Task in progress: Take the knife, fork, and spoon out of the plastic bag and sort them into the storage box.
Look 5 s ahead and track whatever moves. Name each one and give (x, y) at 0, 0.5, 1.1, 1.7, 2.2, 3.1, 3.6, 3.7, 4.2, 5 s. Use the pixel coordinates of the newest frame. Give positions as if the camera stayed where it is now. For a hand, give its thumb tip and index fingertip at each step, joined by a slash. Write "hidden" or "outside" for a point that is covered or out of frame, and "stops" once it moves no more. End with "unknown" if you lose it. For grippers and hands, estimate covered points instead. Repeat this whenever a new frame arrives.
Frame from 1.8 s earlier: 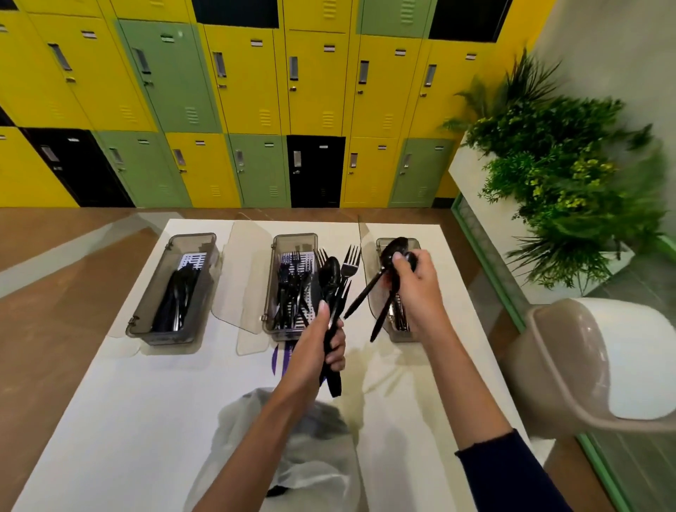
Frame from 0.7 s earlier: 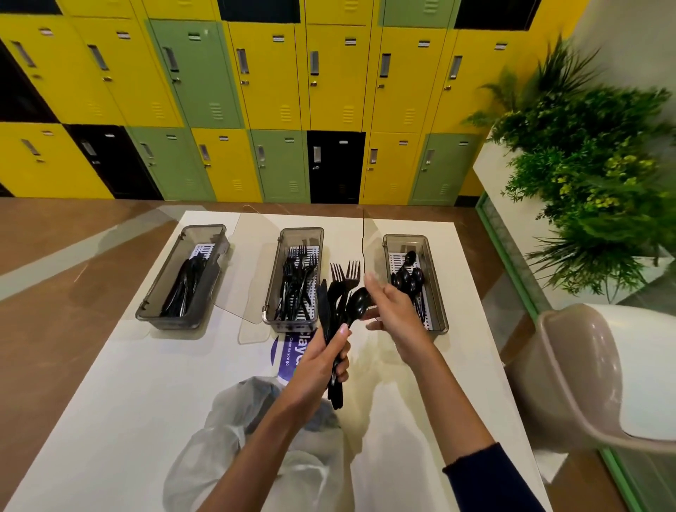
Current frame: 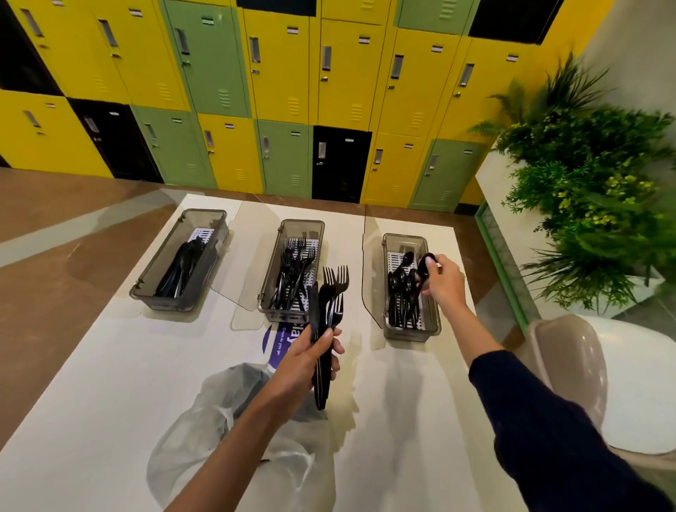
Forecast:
bunch of black plastic cutlery: (323, 334) (328, 340) (294, 338) (268, 314) (237, 314) (213, 318) (165, 312) (157, 302) (175, 254) hidden
few black plastic forks: hidden hidden (325, 315) (305, 317) (311, 261) hidden hidden hidden hidden hidden
left hand: (332, 331)/(344, 333) (340, 337)/(351, 336) (312, 331)/(323, 324) (279, 314)/(293, 318) (250, 292)/(254, 303) (218, 294)/(233, 301) (172, 294)/(183, 293) (163, 282)/(174, 284) (170, 246)/(174, 248) (156, 265)/(166, 255)
right hand: (428, 259)/(424, 261) (347, 274)/(346, 291) (332, 298)/(333, 295) (285, 264)/(299, 276) (313, 218)/(307, 232) (233, 278)/(232, 277) (179, 272)/(182, 268) (170, 263)/(171, 258) (189, 233)/(193, 228) (212, 245)/(200, 245)

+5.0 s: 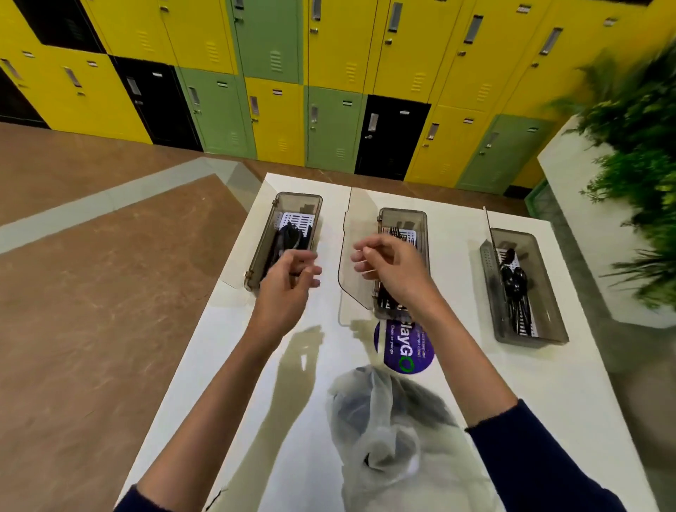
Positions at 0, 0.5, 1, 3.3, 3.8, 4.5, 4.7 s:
white plastic bag: (399, 441) (397, 460) (403, 422) (444, 469) (434, 438) (452, 489) (469, 508)
large bunch of black plastic cutlery: hidden hidden hidden hidden (409, 410) (485, 369) (476, 360)
left hand: (308, 267)/(316, 256) (408, 505)/(420, 446) (395, 395)/(404, 404) (423, 445)/(426, 436) (391, 386)/(408, 339) (471, 427)/(444, 383) (472, 389)/(484, 402)
right hand: (368, 249)/(354, 247) (432, 501)/(423, 448) (483, 443)/(484, 417) (376, 420)/(370, 404) (413, 440)/(409, 409) (462, 369)/(455, 366) (460, 334)/(453, 352)

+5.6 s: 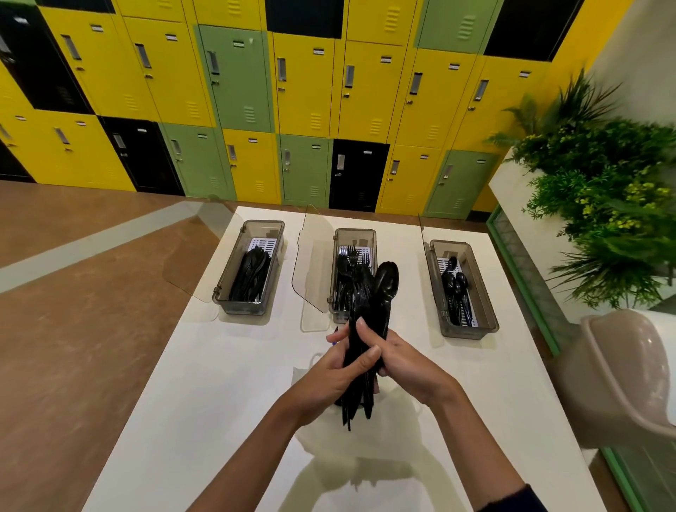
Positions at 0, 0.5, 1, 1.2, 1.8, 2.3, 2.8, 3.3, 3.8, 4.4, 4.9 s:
large bunch of black plastic cutlery: (364, 336) (361, 338) (359, 346) (361, 346) (352, 332) (357, 332) (356, 332) (354, 330) (327, 302) (240, 286) (328, 276)
pair of black plastic spoons: hidden hidden hidden hidden hidden hidden hidden hidden (391, 301) (320, 282) (396, 282)
left hand: (380, 348)/(386, 350) (374, 349)/(382, 358) (377, 353)/(376, 365) (377, 349)/(381, 364) (369, 338)/(374, 348) (379, 337)/(380, 337) (378, 330)/(374, 361) (374, 330)/(378, 347) (345, 302)/(351, 325) (256, 284)/(263, 293) (344, 277)/(346, 290)
right hand: (357, 317)/(333, 339) (371, 301)/(352, 308) (403, 282)/(387, 285) (391, 288)/(384, 291) (407, 277)/(401, 276) (401, 285)/(397, 278) (386, 282)/(385, 280) (390, 281)/(380, 287) (397, 268)/(391, 268) (306, 236)/(304, 265) (388, 251)/(379, 265)

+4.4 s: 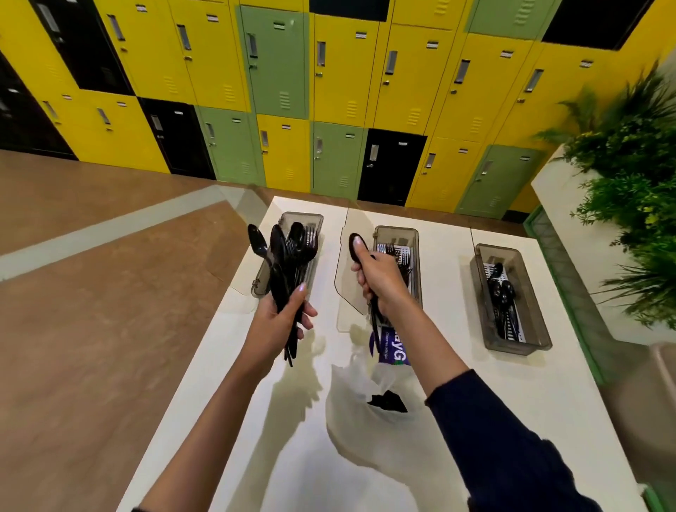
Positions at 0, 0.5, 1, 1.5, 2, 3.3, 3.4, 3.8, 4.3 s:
large bunch of black plastic cutlery: (287, 287) (378, 282) (483, 306) (488, 309) (495, 318) (506, 324) (505, 321) (495, 319) (508, 330)
pair of black plastic spoons: (369, 287) (450, 293) (547, 291) hidden hidden hidden hidden hidden hidden
pair of black plastic spoons: hidden hidden hidden hidden (535, 281) (552, 276) (542, 281) hidden hidden
left hand: (304, 286)/(310, 295) (395, 285)/(396, 298) (501, 312)/(505, 318) (508, 314)/(508, 329) (515, 320)/(520, 343) (530, 332)/(530, 345) (530, 332)/(529, 343) (516, 328)/(519, 337) (530, 342)/(529, 353)
right hand: (356, 238)/(352, 268) (442, 259)/(432, 273) (547, 261)/(535, 270) (528, 260)/(509, 271) (553, 264)/(551, 267) (556, 250)/(555, 251) (542, 260)/(546, 262) (535, 263)/(533, 263) (502, 272)/(485, 268)

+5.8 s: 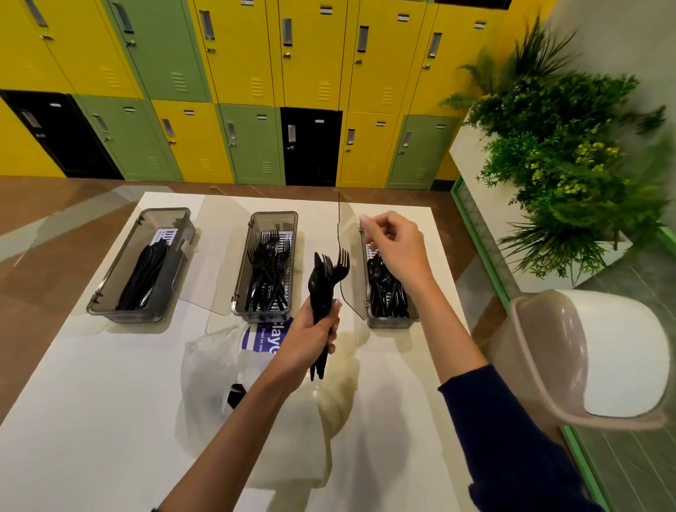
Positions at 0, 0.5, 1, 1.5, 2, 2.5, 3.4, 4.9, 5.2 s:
large bunch of black plastic cutlery: (321, 310) (319, 322) (322, 312) (326, 305) (319, 304) (321, 305) (279, 308) (194, 285) (191, 284)
black plastic spoon: hidden hidden hidden (333, 283) (345, 271) (398, 267) hidden hidden hidden
black plastic fork: hidden hidden hidden hidden hidden hidden hidden (211, 265) (259, 225)
left hand: (340, 304)/(340, 310) (342, 313)/(343, 307) (345, 301)/(347, 302) (339, 291)/(347, 301) (331, 285)/(333, 305) (333, 293)/(337, 304) (293, 289)/(308, 300) (205, 262)/(219, 271) (202, 266)/(220, 271)
right hand: (364, 217)/(367, 230) (303, 294)/(326, 290) (331, 263)/(336, 264) (338, 260)/(341, 258) (360, 238)/(357, 235) (410, 243)/(405, 239) (296, 259)/(296, 257) (221, 236)/(227, 240) (268, 200)/(268, 203)

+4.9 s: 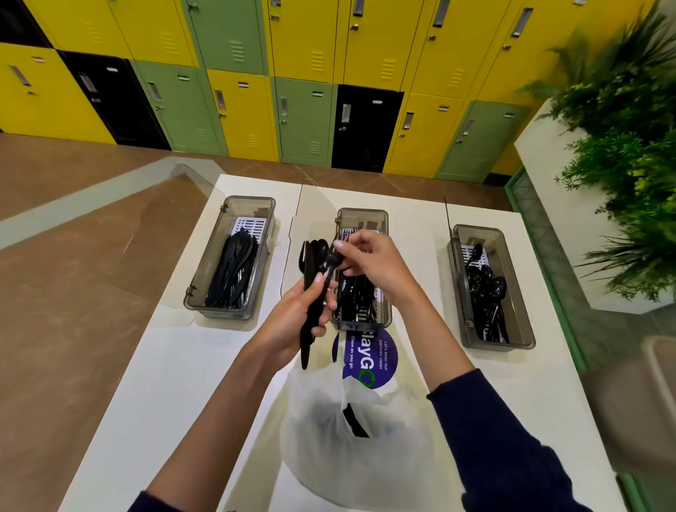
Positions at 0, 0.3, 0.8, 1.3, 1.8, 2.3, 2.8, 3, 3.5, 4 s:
large bunch of black plastic cutlery: (313, 298) (309, 295) (318, 296) (324, 303) (315, 313) (330, 307) hidden hidden hidden hidden
black plastic fork: (326, 274) (369, 231) hidden hidden hidden hidden hidden hidden hidden hidden
black plastic fork: hidden hidden hidden (332, 284) (370, 244) hidden hidden hidden hidden hidden
pair of black plastic spoons: hidden hidden hidden hidden hidden (348, 283) (460, 238) (512, 261) hidden hidden
black plastic knife: hidden hidden hidden hidden hidden hidden (352, 309) (360, 315) (360, 317) (267, 265)
left hand: (326, 274)/(339, 284) (322, 277)/(338, 284) (331, 292)/(340, 297) (338, 299)/(347, 306) (328, 301)/(342, 310) (350, 296)/(355, 300) (372, 285)/(385, 299) (383, 294)/(387, 308) (368, 298)/(370, 305) (268, 295)/(273, 303)
right hand: (336, 242)/(340, 246) (384, 205)/(383, 207) (324, 249)/(321, 253) (330, 254)/(327, 256) (383, 203)/(373, 196) (349, 263)/(345, 271) (468, 219)/(463, 215) (506, 237)/(506, 237) (467, 222)/(462, 223) (272, 237)/(274, 239)

